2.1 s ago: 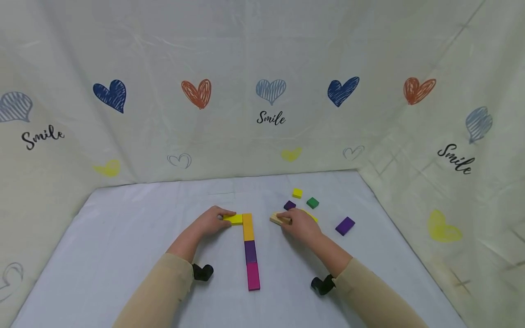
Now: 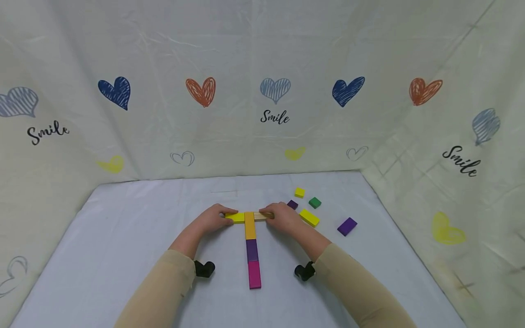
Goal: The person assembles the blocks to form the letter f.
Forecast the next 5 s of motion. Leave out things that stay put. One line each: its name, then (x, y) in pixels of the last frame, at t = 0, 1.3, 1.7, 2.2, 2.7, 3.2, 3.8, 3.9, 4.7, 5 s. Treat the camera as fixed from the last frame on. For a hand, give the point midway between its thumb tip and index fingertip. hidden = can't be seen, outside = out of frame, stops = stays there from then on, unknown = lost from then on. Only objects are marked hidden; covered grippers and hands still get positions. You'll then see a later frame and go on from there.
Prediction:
yellow rectangular block: (309, 218) (309, 218) (306, 216) (306, 216) (308, 220) (302, 212) (273, 201) (270, 200) (248, 201) (248, 202)
right hand: (269, 217) (308, 214) (310, 214) (311, 216) (312, 214) (307, 206) (280, 194) (275, 193) (254, 197) (255, 199)

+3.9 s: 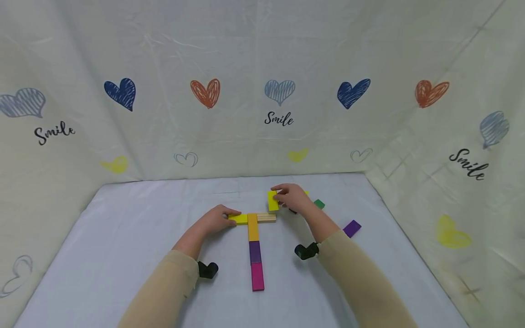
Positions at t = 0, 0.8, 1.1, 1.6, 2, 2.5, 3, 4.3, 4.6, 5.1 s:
yellow rectangular block: (273, 201) (251, 203) stops
right hand: (279, 195) (257, 198) (258, 200) (258, 201) (257, 202) (264, 200) (289, 204) (360, 223) (358, 226) (354, 223)

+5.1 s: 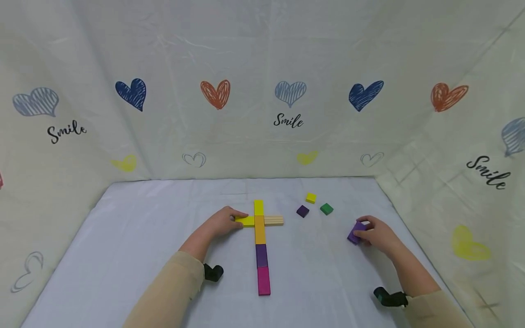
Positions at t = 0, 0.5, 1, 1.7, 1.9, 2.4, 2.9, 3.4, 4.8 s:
purple rectangular block: (357, 233) (344, 216) (311, 201) (272, 186) (267, 187) (261, 190) stops
right hand: (364, 228) (351, 211) (319, 194) (278, 180) (274, 182) (270, 185) (271, 187) (270, 189) (290, 190)

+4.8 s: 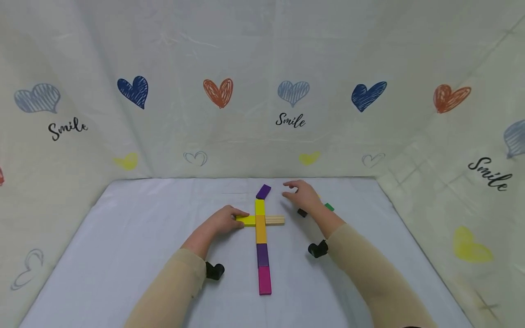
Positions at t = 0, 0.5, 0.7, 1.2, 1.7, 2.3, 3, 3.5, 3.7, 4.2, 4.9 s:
small dark purple square block: (302, 212) (302, 212) (302, 212) (303, 211) (303, 212) (298, 205) (282, 189) (279, 186) (277, 186) (275, 186) (273, 185)
right hand: (291, 190) (312, 201) (312, 207) (308, 214) (311, 214) (306, 205) (290, 190) (287, 186) (285, 186) stops

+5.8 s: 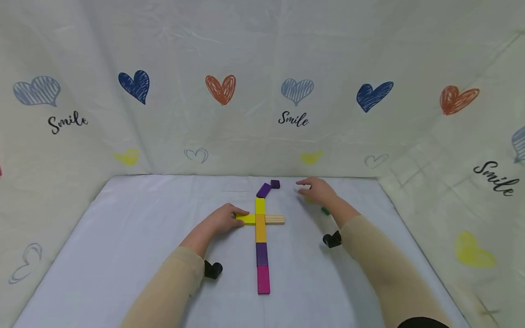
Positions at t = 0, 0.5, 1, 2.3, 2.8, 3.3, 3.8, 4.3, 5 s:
small yellow square block: (313, 196) (312, 197) (312, 197) (289, 187) stops
right hand: (305, 189) (321, 196) (320, 199) (296, 189) (293, 189) (292, 189) (293, 187) (305, 190) (335, 206)

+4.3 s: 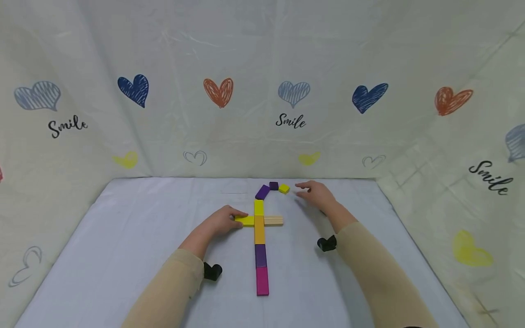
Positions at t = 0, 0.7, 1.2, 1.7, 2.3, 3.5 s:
small green square block: hidden (325, 210) (326, 209) (320, 206) (300, 199) hidden
right hand: (303, 191) (333, 206) (334, 212) (328, 208) (309, 202) unknown

